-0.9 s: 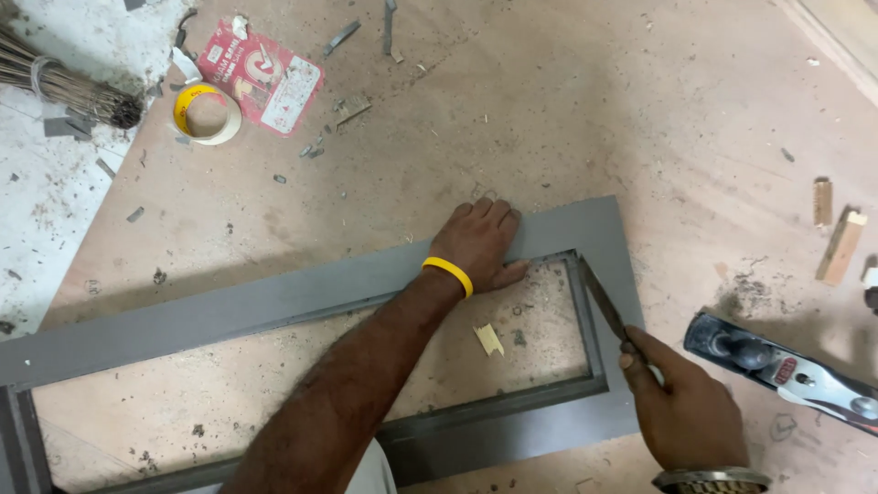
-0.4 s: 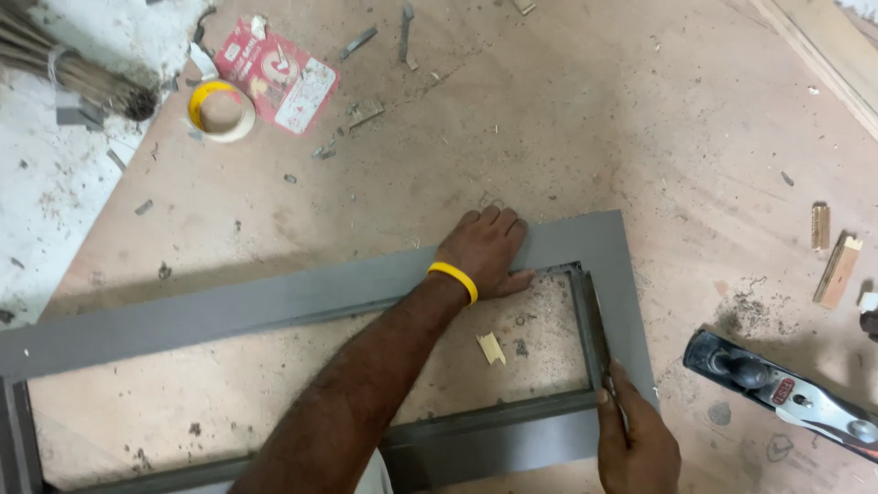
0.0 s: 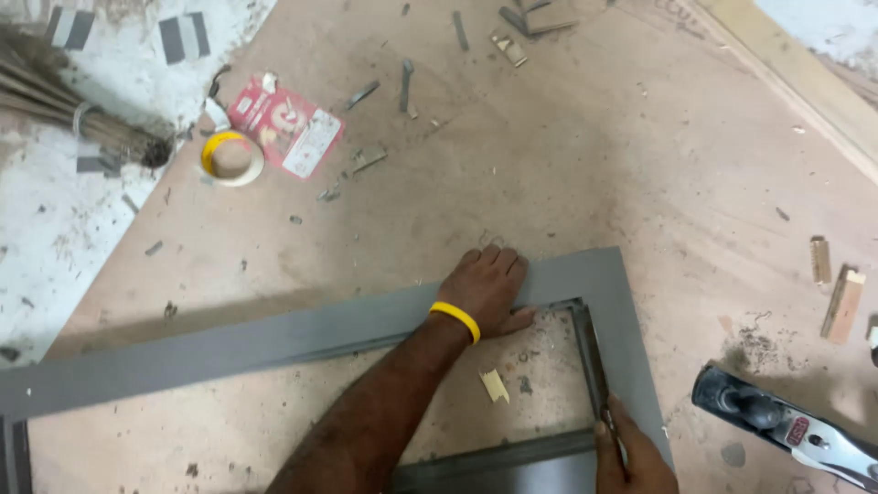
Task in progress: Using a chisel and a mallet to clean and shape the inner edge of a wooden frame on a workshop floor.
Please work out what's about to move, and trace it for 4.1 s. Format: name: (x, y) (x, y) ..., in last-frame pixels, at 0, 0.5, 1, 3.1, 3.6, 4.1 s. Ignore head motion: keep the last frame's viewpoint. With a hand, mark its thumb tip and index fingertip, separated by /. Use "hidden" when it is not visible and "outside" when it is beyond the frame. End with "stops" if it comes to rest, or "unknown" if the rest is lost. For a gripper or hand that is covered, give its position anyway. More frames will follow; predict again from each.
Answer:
metal file with a pale handle: (602, 383) (606, 385) (614, 396) (606, 466) (603, 443) (601, 414)
left hand: (527, 311)/(516, 260) (528, 316)/(515, 267) (529, 309)/(516, 262) (617, 483)/(595, 459) (610, 464)/(590, 429) (609, 434)/(593, 405)
right hand: (604, 424)/(614, 399) (603, 422)/(613, 394) (616, 447)/(629, 415) unknown

